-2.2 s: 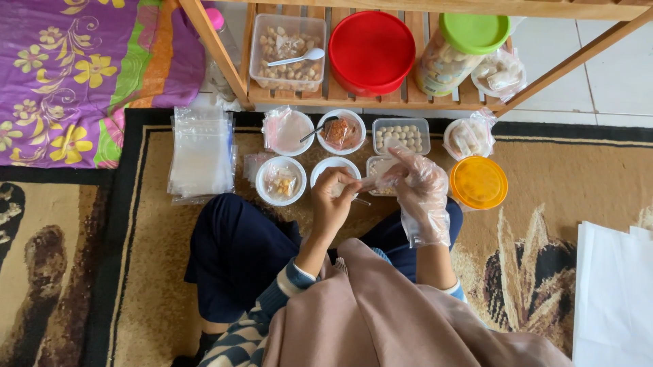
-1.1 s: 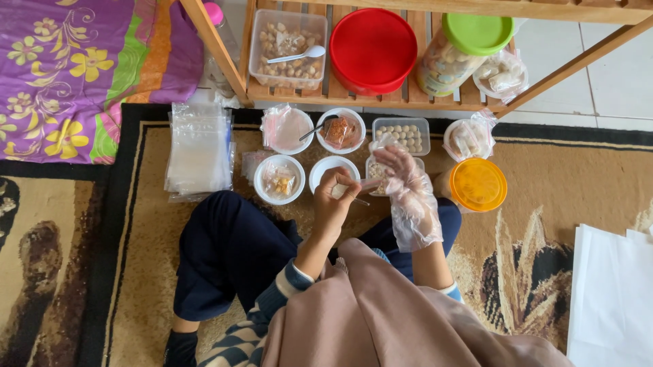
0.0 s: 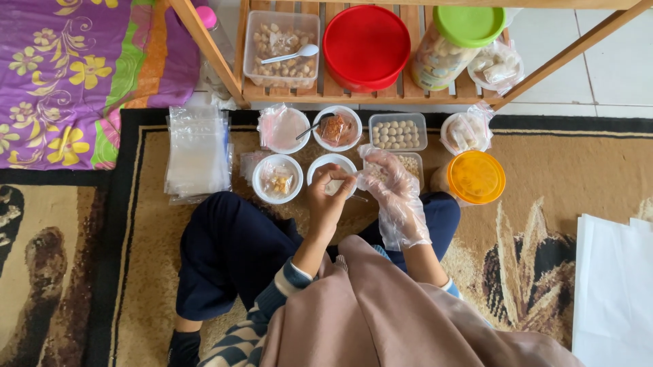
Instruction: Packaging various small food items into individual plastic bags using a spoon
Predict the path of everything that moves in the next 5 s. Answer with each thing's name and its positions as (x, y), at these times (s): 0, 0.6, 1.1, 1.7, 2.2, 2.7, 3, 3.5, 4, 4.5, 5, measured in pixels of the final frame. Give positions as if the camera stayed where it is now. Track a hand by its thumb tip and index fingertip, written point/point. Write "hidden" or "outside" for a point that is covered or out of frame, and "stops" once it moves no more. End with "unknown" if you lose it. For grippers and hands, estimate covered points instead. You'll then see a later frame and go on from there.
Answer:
small filled seasoning sachet: (357, 179) (355, 183) (343, 185) (284, 169) (280, 174) stops
small clear plastic bag: hidden hidden hidden hidden hidden (251, 163) (257, 161) (301, 165) (366, 172) (358, 171) (361, 179)
left hand: (355, 179)/(349, 181) (350, 186)/(341, 188) (314, 187)/(303, 176) (247, 186)/(251, 179) (244, 185)/(255, 179) (240, 184)/(255, 178) (240, 183)/(254, 176) (181, 167)/(199, 174) (291, 179)/(298, 156) (339, 179)/(346, 135) (361, 198)/(358, 163)
right hand: (364, 179)/(365, 161) (378, 175)/(378, 168) (334, 186)/(337, 186) (284, 165)/(286, 163) (263, 148)/(261, 136) (246, 160)/(256, 153) (253, 158)/(262, 159) (282, 151)/(289, 149) (368, 159)/(370, 160) (361, 168)/(361, 163) (361, 178)/(369, 165)

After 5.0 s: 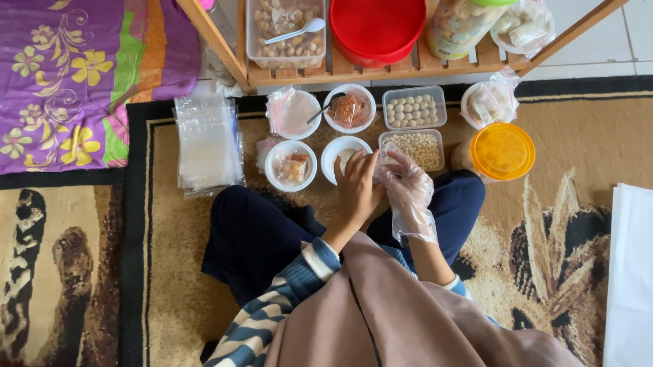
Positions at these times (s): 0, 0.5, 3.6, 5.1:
white plastic spoon: (298, 33) (298, 33) (298, 33) (322, 29)
small clear plastic bag: (381, 168) (380, 177) (377, 180) (261, 151)
left hand: (381, 187)/(377, 152) (393, 186)/(380, 158) (237, 164)/(261, 105) (271, 158)/(257, 140)
right hand: (381, 167)/(388, 153) (383, 172)/(385, 157) (383, 181)/(382, 172) (293, 29)/(284, 24)

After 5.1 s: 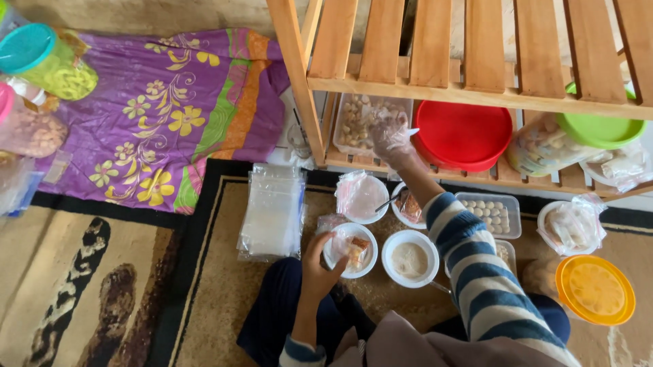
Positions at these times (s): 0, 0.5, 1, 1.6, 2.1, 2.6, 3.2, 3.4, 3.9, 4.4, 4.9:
white plastic spoon: (406, 134) (462, 323) outside outside outside outside outside outside outside (540, 349) (570, 345)
clear rectangular container lid: (496, 260) (496, 260) (496, 260) (496, 260) (496, 260) (496, 260) (496, 260) (496, 260) (496, 260) (480, 265) (480, 254)
small clear plastic bag: (336, 248) (368, 266) (409, 309) (436, 327) (450, 320) (435, 315) (425, 317) (423, 313) (390, 305) (386, 310) (383, 310)
left hand: (345, 257)/(334, 235) (382, 272)/(369, 244) (423, 311)/(422, 286) (466, 351)/(449, 300) (453, 328)/(451, 309) (443, 329)/(438, 292) (439, 329)/(432, 304) (436, 324)/(429, 299) (409, 313)/(395, 287) (403, 317)/(390, 292) (400, 316)/(388, 292)
right hand: (381, 132)/(372, 125) (438, 229)/(440, 210) (477, 310)/(476, 308) (498, 343)/(498, 340) (483, 336)/(480, 332) (448, 327)/(445, 319) (461, 329)/(455, 324) (459, 328)/(456, 322) (476, 291)/(474, 278) (448, 285)/(452, 285) (476, 260)/(479, 255)

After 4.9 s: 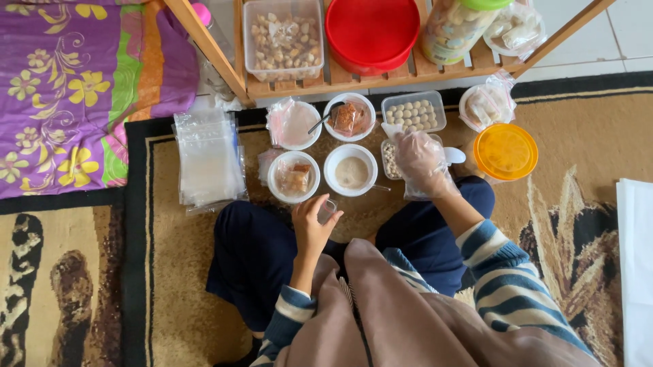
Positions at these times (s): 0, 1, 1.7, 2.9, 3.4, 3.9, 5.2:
white plastic spoon: (447, 155) (424, 116) (433, 159) (430, 160) stops
clear rectangular container lid: (408, 143) (375, 39) stops
small clear plastic bag: (326, 211) (336, 210) (356, 202) (390, 163) stops
left hand: (342, 213)/(328, 194) (352, 214)/(338, 195) (371, 209)/(358, 185) (397, 169)/(389, 140) stops
right hand: (401, 144)/(403, 139) (438, 99)/(427, 108) (438, 148)/(443, 148) (436, 148)/(437, 152) (434, 151)/(437, 152) (437, 154)/(438, 156) (431, 154)/(431, 157)

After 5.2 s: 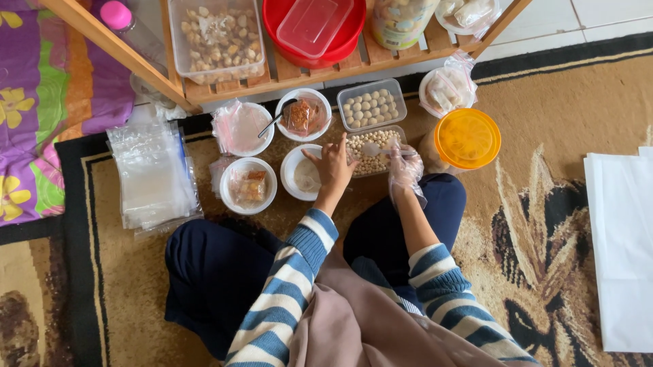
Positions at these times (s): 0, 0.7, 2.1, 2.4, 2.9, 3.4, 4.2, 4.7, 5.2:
right hand: (391, 143)/(392, 146) (392, 144)/(391, 146) (392, 146)/(411, 140) (385, 148)/(405, 139) (406, 139)/(414, 141) (408, 142)/(416, 143) (397, 143)/(410, 135) (404, 141)/(416, 141) (396, 143)/(406, 138)

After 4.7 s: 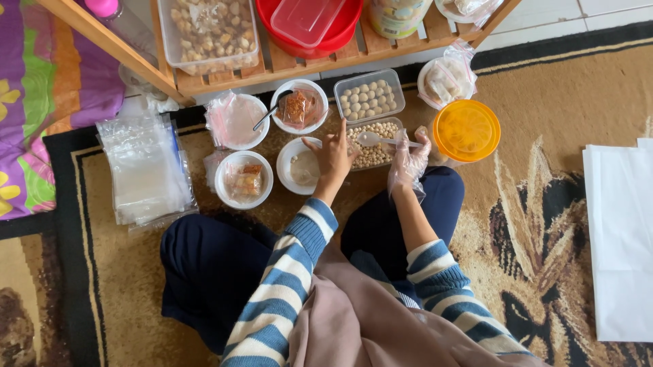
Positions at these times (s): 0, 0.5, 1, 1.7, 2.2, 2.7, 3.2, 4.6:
right hand: (402, 132)/(415, 132) (395, 134)/(405, 129) (399, 138)/(409, 132) (398, 136)/(410, 132) (394, 137)/(403, 131) (402, 141)/(413, 136) (395, 137)/(404, 128) (396, 140)/(402, 136)

